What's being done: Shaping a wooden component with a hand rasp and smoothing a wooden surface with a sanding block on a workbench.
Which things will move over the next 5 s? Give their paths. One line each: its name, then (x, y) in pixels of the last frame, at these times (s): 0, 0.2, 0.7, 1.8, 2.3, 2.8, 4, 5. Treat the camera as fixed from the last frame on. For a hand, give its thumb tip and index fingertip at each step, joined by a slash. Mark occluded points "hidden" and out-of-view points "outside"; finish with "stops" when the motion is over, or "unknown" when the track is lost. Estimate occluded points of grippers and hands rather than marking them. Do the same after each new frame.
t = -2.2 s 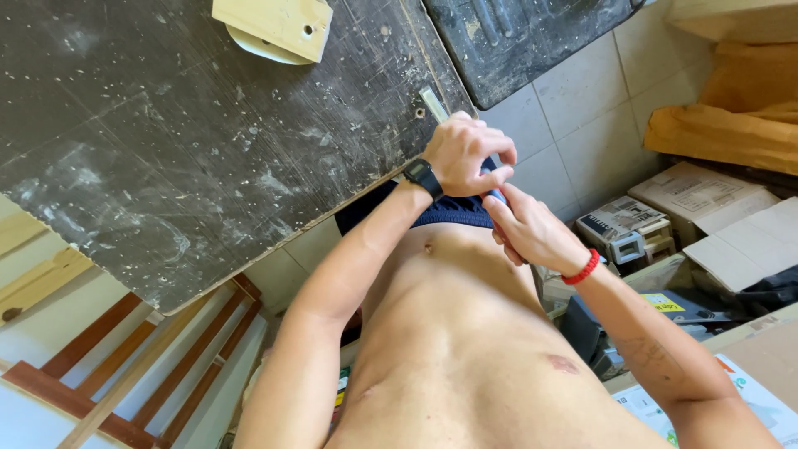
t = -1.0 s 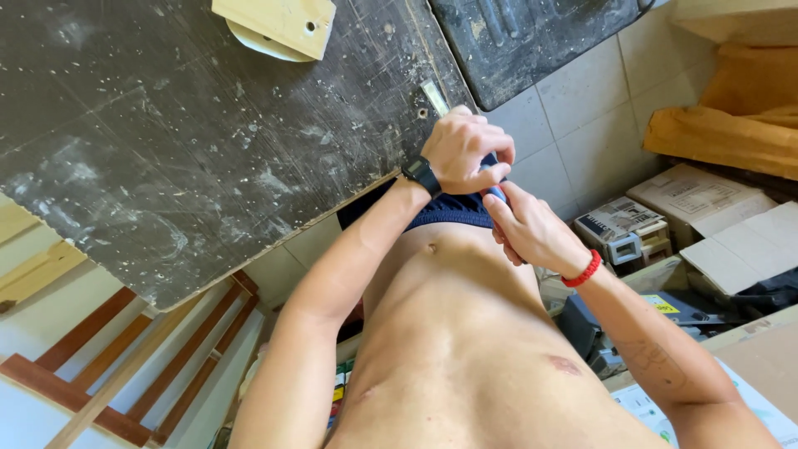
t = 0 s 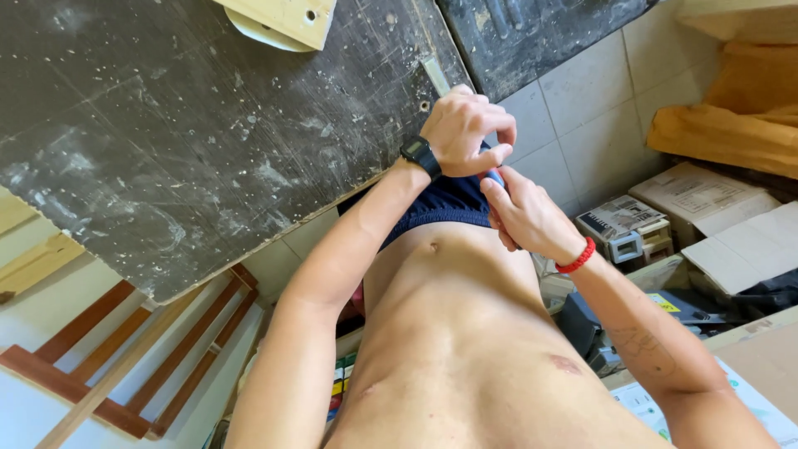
chisel with red and blue handle: (471, 138) (474, 150) (467, 121) (468, 113) (477, 126) (468, 108) (488, 137) (482, 153)
left hand: (513, 152)/(502, 144) (514, 165)/(506, 156) (503, 134)/(497, 130) (508, 122)/(491, 120) (520, 137)/(502, 135) (511, 121)/(493, 119) (526, 150)/(509, 144) (518, 160)/(504, 153)
right hand: (485, 184)/(491, 204) (490, 196)/(495, 216) (481, 162)/(494, 188) (481, 154)/(486, 180) (494, 168)/(500, 192) (482, 155)/(488, 177) (502, 187)/(502, 188) (498, 196)/(490, 178)

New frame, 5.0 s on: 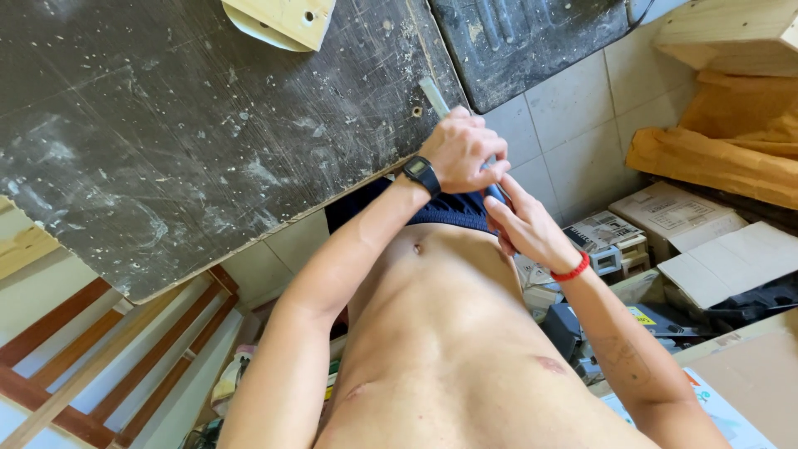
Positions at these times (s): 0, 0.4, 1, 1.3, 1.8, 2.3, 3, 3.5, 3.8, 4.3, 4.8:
chisel with red and blue handle: (473, 157) (463, 145) (454, 137) (454, 140) (452, 137) (448, 123) (451, 130) (447, 126) (446, 132) (442, 115) (525, 116)
left hand: (507, 166)/(494, 159) (500, 156)/(487, 148) (486, 151)/(481, 148) (487, 156)/(482, 150) (482, 152)/(479, 145) (478, 137)/(474, 129) (483, 143)/(483, 136) (473, 132)/(478, 131) (474, 142)/(478, 133) (471, 124)/(468, 119) (430, 177)/(443, 150)
right hand: (487, 200)/(479, 182) (473, 187)/(477, 205) (459, 180)/(466, 202) (460, 180)/(468, 203) (459, 181)/(465, 201) (457, 173)/(457, 182) (456, 175)/(461, 192) (458, 168)/(468, 185) (455, 174)/(458, 191) (450, 159)/(447, 171) (526, 177)/(517, 159)

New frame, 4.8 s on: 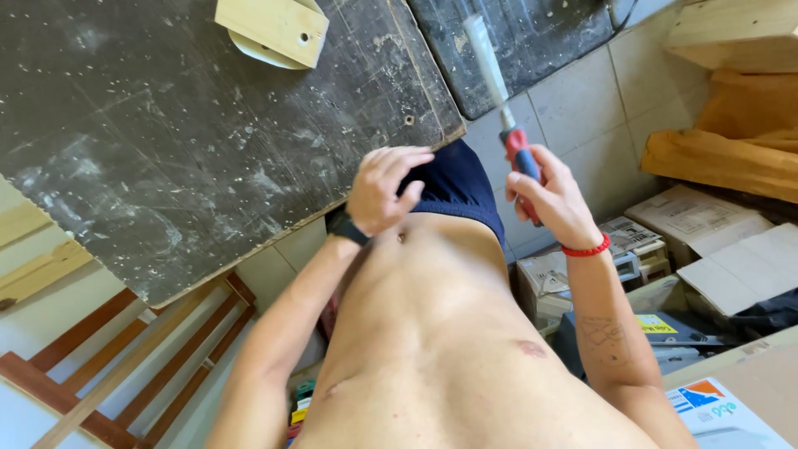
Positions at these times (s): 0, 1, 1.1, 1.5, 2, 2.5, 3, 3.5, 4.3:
chisel with red and blue handle: (507, 121) (431, 149) (429, 159) (443, 188) (436, 186) (438, 191) (414, 188) (407, 184) (403, 182)
left hand: (421, 183)/(432, 157) (430, 207)/(434, 201) (440, 197)/(443, 180) (488, 205)/(477, 178) (481, 203)/(472, 176) (484, 215)/(478, 185) (459, 205)/(449, 179) (451, 196)/(447, 175) (446, 193)/(445, 173)
right hand: (511, 180)/(504, 162) (456, 200)/(450, 185) (461, 210)/(455, 193) (468, 235)/(464, 221) (463, 232)/(458, 220) (461, 233)/(471, 237) (439, 226)/(448, 224) (431, 223)/(440, 226) (424, 220)/(441, 227)

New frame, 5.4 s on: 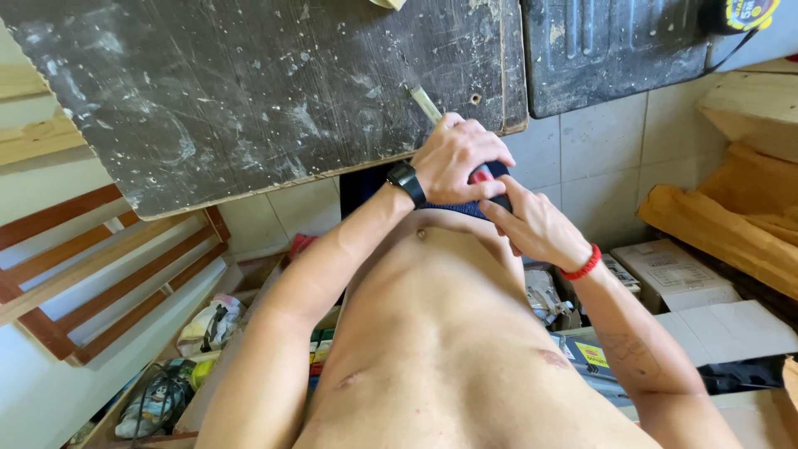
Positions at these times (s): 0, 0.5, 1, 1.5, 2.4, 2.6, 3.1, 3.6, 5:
chisel with red and blue handle: (468, 160) (464, 156) (456, 135) (451, 134) (434, 154) (434, 155) stops
left hand: (505, 187)/(507, 163) (503, 183)/(505, 158) (499, 157)/(499, 137) (495, 155)/(495, 135) (481, 172)/(479, 151) (480, 173)/(479, 153) (477, 171)/(476, 152) stops
right hand: (482, 202)/(492, 211) (478, 198)/(489, 211) (468, 183)/(472, 182) (463, 182)/(476, 201) (458, 199)/(464, 197) (459, 198)/(464, 197) (457, 199)/(473, 198) (451, 219)/(446, 192) (457, 218)/(451, 196)

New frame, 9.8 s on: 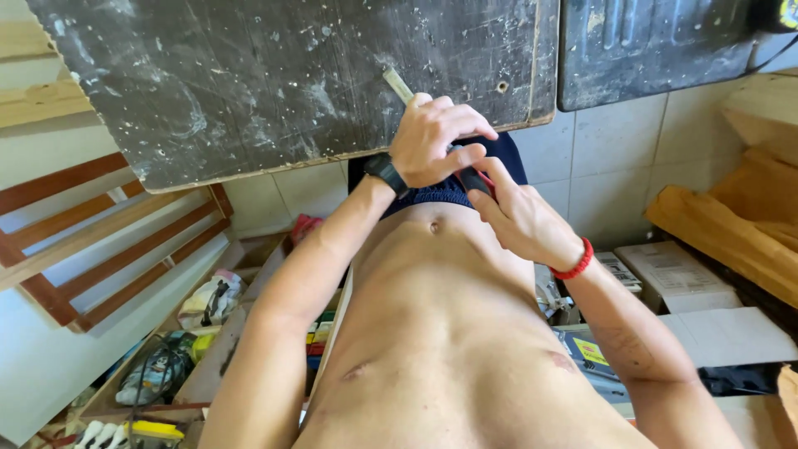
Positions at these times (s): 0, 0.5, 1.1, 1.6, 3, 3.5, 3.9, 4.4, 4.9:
left hand: (489, 152)/(491, 138) (493, 162)/(491, 147) (492, 168)/(488, 157) (466, 126)/(483, 69) (494, 146)/(495, 148) (495, 148)/(493, 148) (497, 156)/(493, 155) (497, 162)/(494, 158) (495, 153)/(492, 150)
right hand: (478, 197)/(471, 177) (475, 202)/(474, 182) (473, 203)/(469, 194) (474, 193)/(467, 156) (483, 197)/(476, 179) (477, 196)/(471, 181) (477, 200)/(473, 196) (484, 202)/(481, 198) (476, 191)/(474, 188)

